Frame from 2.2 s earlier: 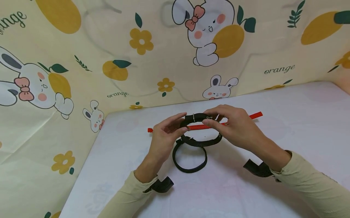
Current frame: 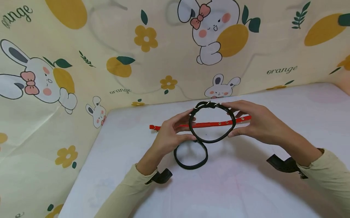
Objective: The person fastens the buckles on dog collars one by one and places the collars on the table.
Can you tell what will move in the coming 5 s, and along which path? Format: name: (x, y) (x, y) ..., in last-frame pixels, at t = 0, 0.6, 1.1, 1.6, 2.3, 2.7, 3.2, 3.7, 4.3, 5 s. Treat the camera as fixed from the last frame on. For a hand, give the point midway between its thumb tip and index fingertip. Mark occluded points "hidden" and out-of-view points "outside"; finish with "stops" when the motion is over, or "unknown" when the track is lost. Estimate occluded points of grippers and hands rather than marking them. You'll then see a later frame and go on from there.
larger black dog collar: (212, 122) (224, 135) (227, 145) (228, 146) (226, 149) stops
left hand: (198, 123) (210, 134) (215, 143) (216, 144) (204, 133) (168, 116) (156, 120) (159, 128) (158, 126) (157, 110)
right hand: (227, 120) (237, 133) (240, 144) (241, 147) (242, 132) (241, 115) (256, 113) (257, 119) (257, 117) (253, 100)

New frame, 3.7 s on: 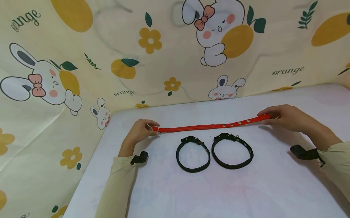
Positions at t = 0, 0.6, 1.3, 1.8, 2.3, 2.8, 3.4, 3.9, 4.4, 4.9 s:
red dog collar: (212, 127) (212, 127) (209, 123) (206, 124) (207, 128) (208, 127) (208, 130) (208, 130) (207, 131) (204, 125)
left hand: (163, 130) (162, 128) (161, 112) (169, 109) (182, 110) (195, 117) (201, 122) (202, 122) (201, 123) (193, 116)
right hand: (262, 120) (263, 118) (259, 102) (238, 96) (222, 107) (210, 119) (206, 124) (206, 125) (205, 126) (209, 121)

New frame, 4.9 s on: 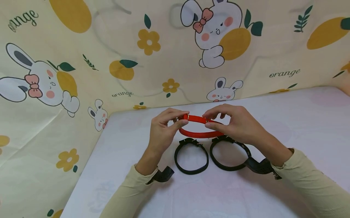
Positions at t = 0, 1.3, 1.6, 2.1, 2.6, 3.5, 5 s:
left hand: (191, 117) (196, 122) (197, 122) (192, 117) (194, 118) (197, 122) (197, 121)

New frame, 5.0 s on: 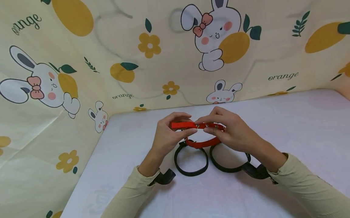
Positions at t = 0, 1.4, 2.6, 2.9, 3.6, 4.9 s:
left hand: (197, 123) (201, 128) (200, 125) (198, 122) (191, 117) (195, 119)

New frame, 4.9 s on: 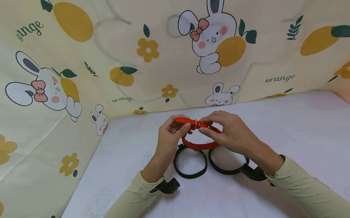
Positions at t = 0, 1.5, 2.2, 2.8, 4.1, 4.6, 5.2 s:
red dog collar: (201, 134) (198, 132) (198, 129) (198, 130) (198, 127) (197, 127) (195, 125)
left hand: (193, 122) (185, 116) (194, 121) (195, 122) (178, 110) (179, 113) (179, 113)
right hand: (202, 128) (203, 127) (205, 121) stops

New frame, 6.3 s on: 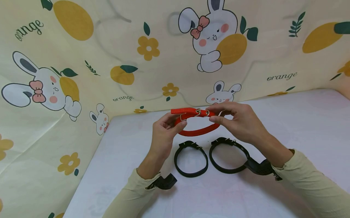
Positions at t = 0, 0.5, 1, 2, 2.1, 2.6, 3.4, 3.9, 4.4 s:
red dog collar: (197, 122) (199, 125) (201, 130) (197, 129) (197, 130) (197, 131) (197, 132) (200, 131) (202, 130)
left hand: (187, 117) (190, 117) (201, 125) (199, 124) (199, 124) (199, 125) (199, 124) (196, 122) (193, 120)
right hand: (211, 116) (209, 118) (204, 121) (207, 120) (207, 120) (207, 124) (203, 125) (205, 126) (206, 123)

